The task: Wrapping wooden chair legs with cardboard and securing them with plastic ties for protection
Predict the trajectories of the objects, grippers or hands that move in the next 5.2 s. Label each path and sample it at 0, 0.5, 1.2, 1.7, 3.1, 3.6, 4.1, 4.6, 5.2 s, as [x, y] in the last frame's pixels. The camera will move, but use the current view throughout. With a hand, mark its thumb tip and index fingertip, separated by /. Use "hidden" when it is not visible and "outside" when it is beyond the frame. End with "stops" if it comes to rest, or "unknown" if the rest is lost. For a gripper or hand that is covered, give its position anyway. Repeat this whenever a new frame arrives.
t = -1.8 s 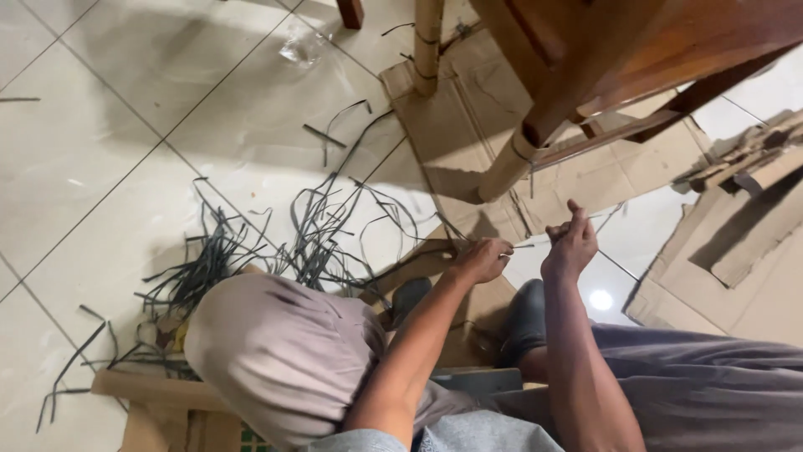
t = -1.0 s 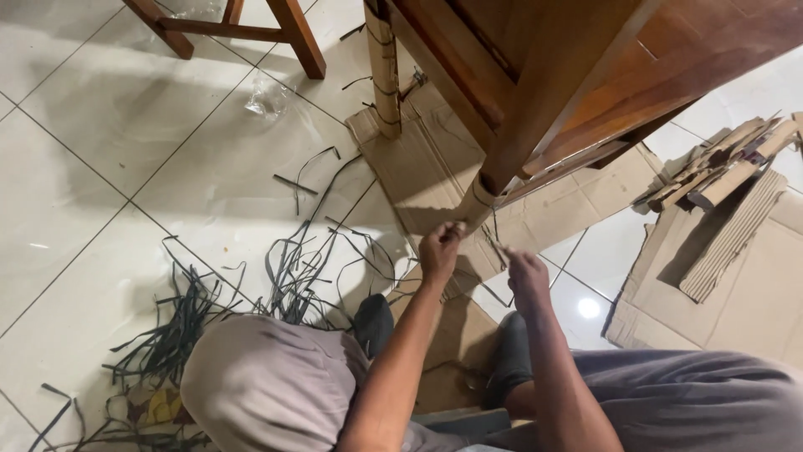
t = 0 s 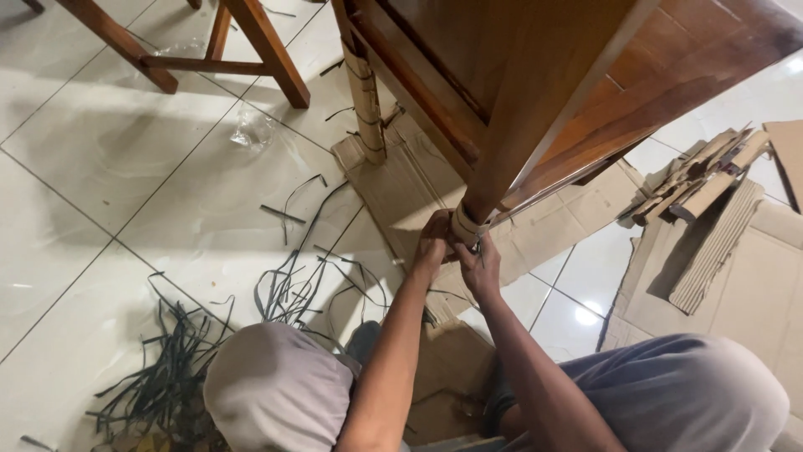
black plastic tie: [457, 246] hidden hidden hidden [475, 273] [475, 273] [476, 255] [475, 233] [467, 236]
left hand: [446, 214]/[463, 218] [453, 212]/[465, 230] [473, 229]/[467, 209] [455, 213]/[463, 226] [468, 258]/[465, 259] [480, 260]/[477, 263] [455, 250]/[455, 258] [453, 204]/[456, 206] [435, 235]/[434, 235]
right hand: [452, 245]/[466, 225] [457, 239]/[474, 225] [456, 246]/[467, 230] [458, 250]/[470, 234] [493, 265]/[486, 263] [483, 275]/[476, 277] [504, 242]/[499, 240] [490, 214]/[476, 208] [483, 238]/[485, 239]

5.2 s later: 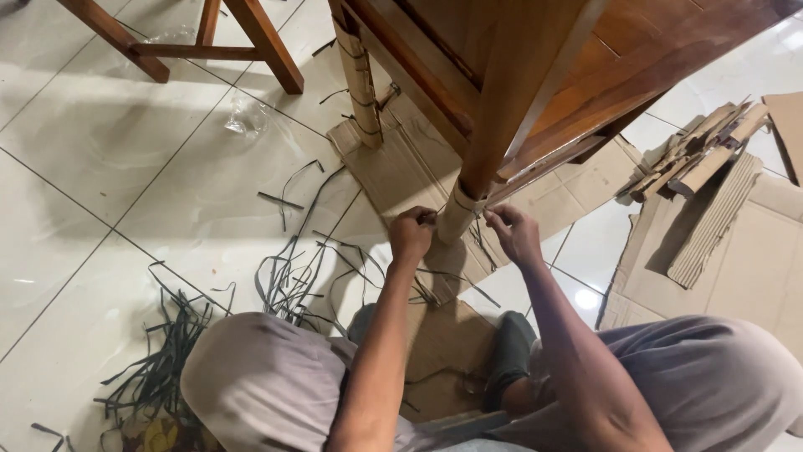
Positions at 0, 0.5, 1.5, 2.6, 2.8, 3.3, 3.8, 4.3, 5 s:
black plastic tie: [467, 215] [470, 247] [468, 239] [466, 234] [460, 233] [475, 232] stops
left hand: [435, 214]/[434, 215] [453, 237]/[451, 239] [466, 244]/[465, 239] [459, 239]/[461, 234] [454, 232]/[454, 232] [466, 231]/[463, 233] [466, 239]/[472, 237] [467, 239]/[471, 239] [468, 231]/[466, 234]
right hand: [483, 216]/[485, 217] [480, 240]/[478, 248] [474, 240]/[477, 245] [470, 237]/[475, 239] [464, 238]/[466, 237] [482, 233]/[484, 236] [483, 231]/[488, 234] [478, 245]/[474, 239] [473, 238]/[475, 240]

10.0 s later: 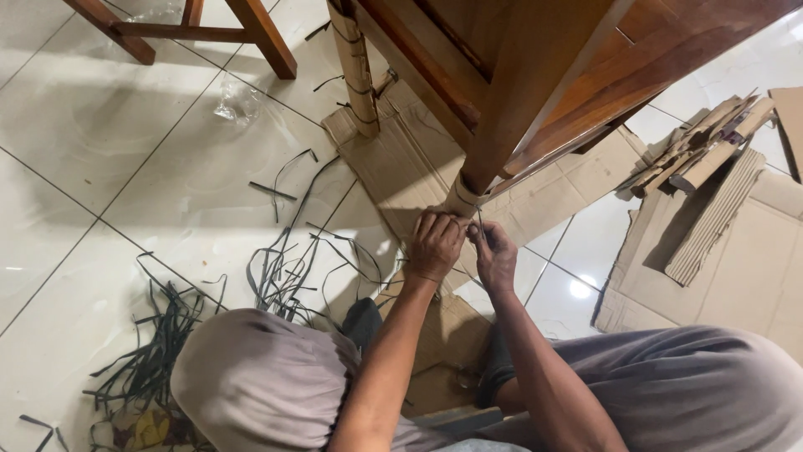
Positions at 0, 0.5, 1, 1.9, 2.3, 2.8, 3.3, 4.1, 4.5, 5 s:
black plastic tie: [462, 272] [462, 272] [462, 272] [462, 272] [462, 272] [462, 272] [462, 272] [462, 272] [462, 272] [435, 267]
left hand: [470, 219]/[459, 223] [467, 222]/[467, 220] [468, 221]/[466, 219] [461, 223]/[462, 219] [464, 224]/[463, 220] [464, 223]/[463, 220] [459, 223]/[460, 218] [455, 222]/[457, 219] [425, 223]/[425, 217] [440, 271]/[439, 272]
right hand: [469, 228]/[469, 227] [472, 224]/[480, 220] [472, 226]/[474, 220] [468, 228]/[468, 223] [466, 227]/[466, 223] [467, 226]/[468, 222] [473, 219]/[479, 214] [481, 221]/[491, 216] [470, 245]/[472, 242] [457, 278]/[448, 267]

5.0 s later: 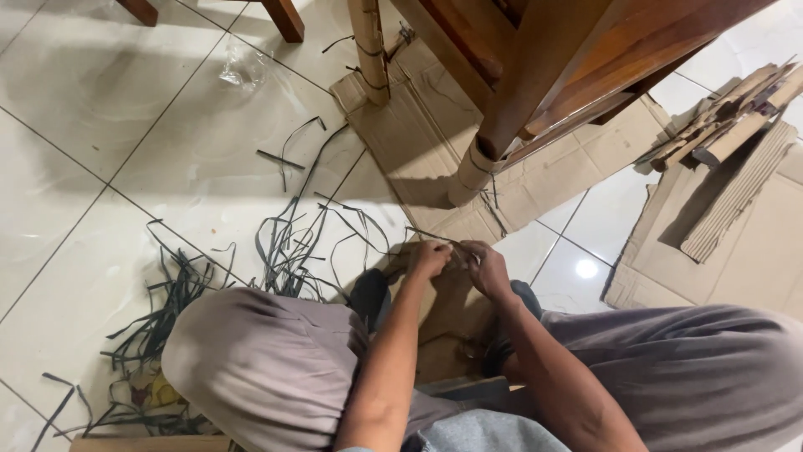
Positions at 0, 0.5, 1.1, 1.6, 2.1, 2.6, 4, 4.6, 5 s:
black plastic tie: [449, 241] [456, 249] [466, 253] [487, 216] [487, 172] [487, 155] [497, 161] [489, 154] [477, 156]
left hand: [450, 250]/[449, 251] [447, 250]/[449, 252] [446, 237]/[449, 237] [455, 226]/[453, 214] [476, 207]/[468, 173] [482, 198]/[465, 165] [478, 192]/[464, 171] [483, 192]/[466, 175] [464, 193]/[464, 169]
right hand: [467, 257]/[458, 246] [469, 277]/[461, 257] [473, 257]/[475, 256] [497, 234]/[497, 226] [465, 204]/[477, 198] [465, 198]/[475, 198] [496, 210]/[492, 206] [461, 214]/[470, 210] [460, 203]/[471, 219]

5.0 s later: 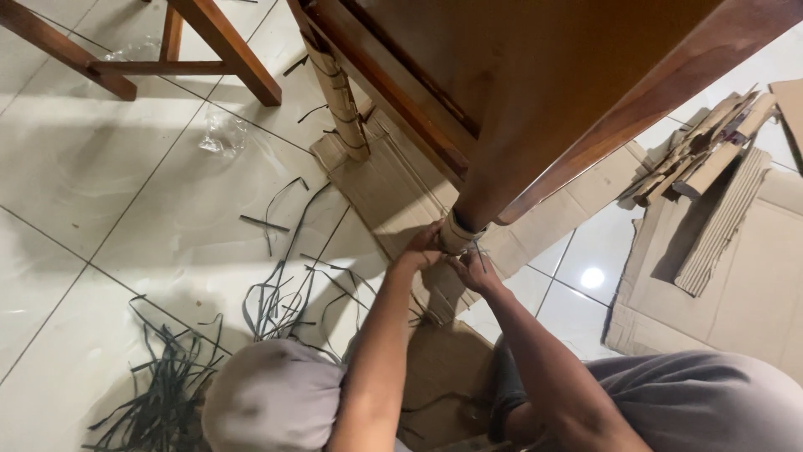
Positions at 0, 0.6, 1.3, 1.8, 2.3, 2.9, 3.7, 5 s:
black plastic tie: [454, 256] [451, 261] [438, 262] [446, 275] [445, 284] [447, 287] [444, 278] [439, 277]
left hand: [450, 246]/[449, 219] [449, 212]/[458, 217] [426, 244]/[424, 248] [436, 267]/[437, 266] [445, 272]/[442, 273] [446, 282]/[444, 279] [435, 280]/[436, 276] [438, 273]/[436, 279]
right hand: [447, 256]/[459, 271] [443, 260]/[457, 276] [440, 269]/[453, 266] [459, 285]/[462, 264] [450, 297]/[450, 295] [455, 301]/[450, 294] [444, 273]/[446, 268] [442, 286]/[441, 286]

